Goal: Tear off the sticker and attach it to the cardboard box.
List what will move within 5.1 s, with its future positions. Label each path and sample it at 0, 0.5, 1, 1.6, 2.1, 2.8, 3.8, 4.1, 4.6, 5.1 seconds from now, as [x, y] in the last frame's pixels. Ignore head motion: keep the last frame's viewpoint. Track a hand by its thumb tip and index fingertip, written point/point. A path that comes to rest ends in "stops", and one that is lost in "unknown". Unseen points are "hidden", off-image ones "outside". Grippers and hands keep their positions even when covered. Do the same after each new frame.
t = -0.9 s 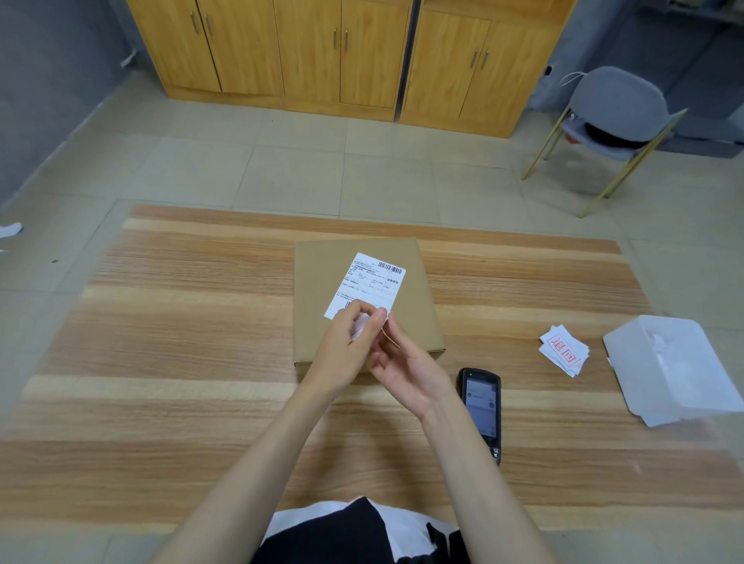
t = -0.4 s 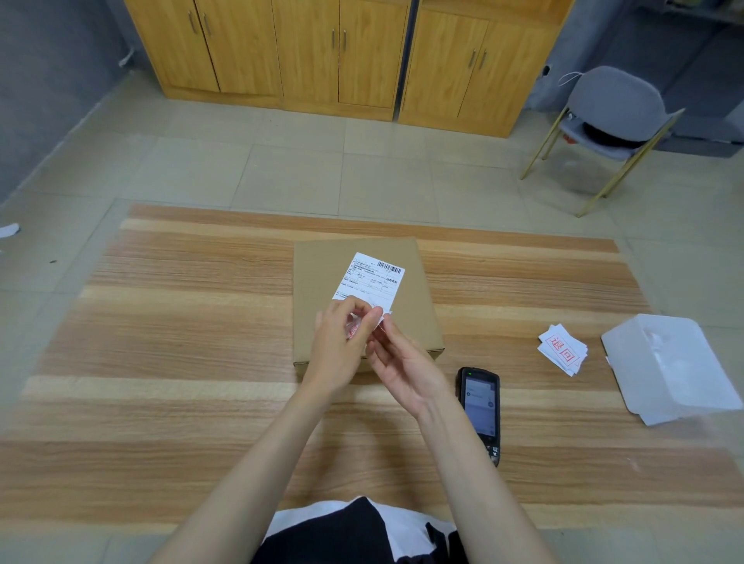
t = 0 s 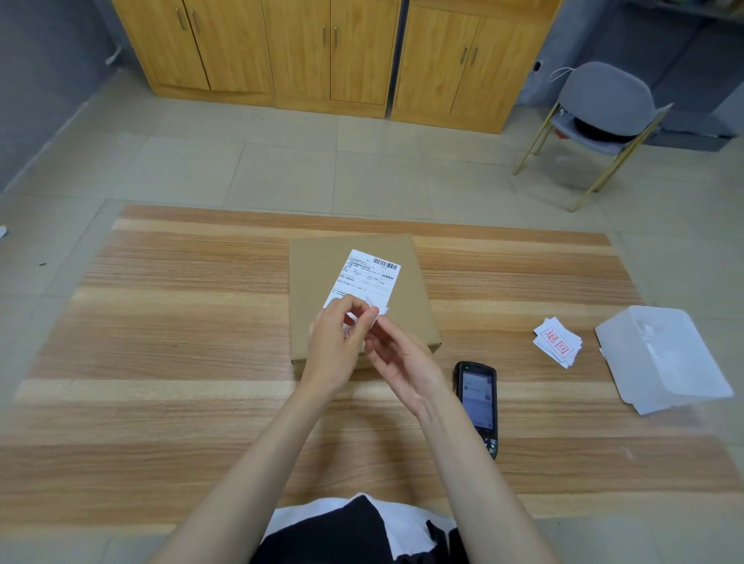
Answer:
white sticker with red characters: [363, 323] [402, 329] [506, 329] [607, 311] [611, 312] [595, 326] [390, 326] [402, 325] stops
translucent sticker backing paper: hidden hidden [526, 348] [676, 325] [702, 356] [727, 355] hidden hidden hidden hidden
left hand: [375, 308]/[375, 321] [397, 328]/[401, 336] [495, 325]/[492, 331] [585, 304]/[585, 310] [594, 308]/[595, 314] [614, 337]/[603, 337] [379, 338]/[372, 313] [392, 338]/[375, 311] [394, 330]/[376, 313] [394, 333]/[387, 318]
right hand: [373, 318]/[363, 311] [398, 332]/[388, 336] [503, 336]/[497, 340] [656, 345]/[659, 349] [685, 368]/[679, 369] [603, 329]/[583, 332] [413, 334]/[420, 322] [425, 335]/[427, 321] [424, 332]/[424, 323] [400, 334]/[394, 315]

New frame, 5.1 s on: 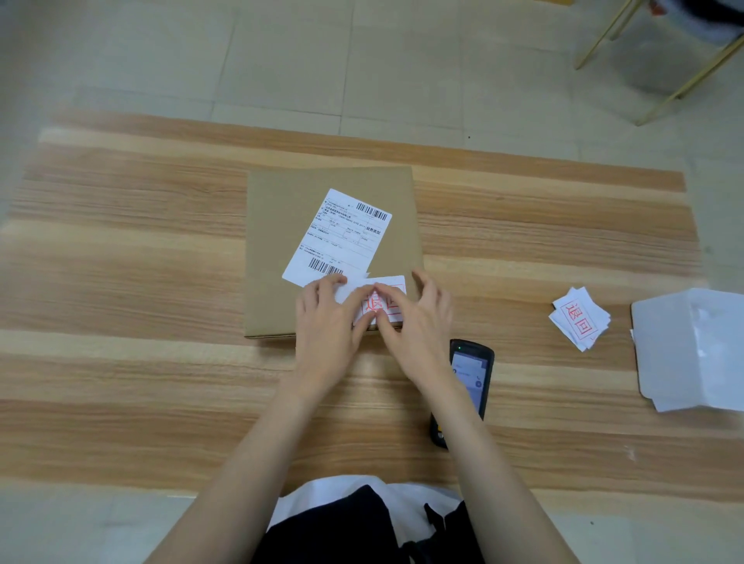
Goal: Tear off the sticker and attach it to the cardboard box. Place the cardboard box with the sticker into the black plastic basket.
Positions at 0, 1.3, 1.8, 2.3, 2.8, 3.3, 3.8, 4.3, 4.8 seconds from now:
brown cardboard box with shipping label: [334, 249] [89, 453] outside outside outside outside outside outside outside
white sticker with red characters: [380, 300] [190, 464] outside outside outside outside outside outside outside
left hand: [372, 309]/[367, 288] [176, 521]/[18, 559] outside outside outside outside outside outside outside
right hand: [379, 311]/[376, 284] [224, 450]/[186, 420] outside outside outside outside outside outside outside

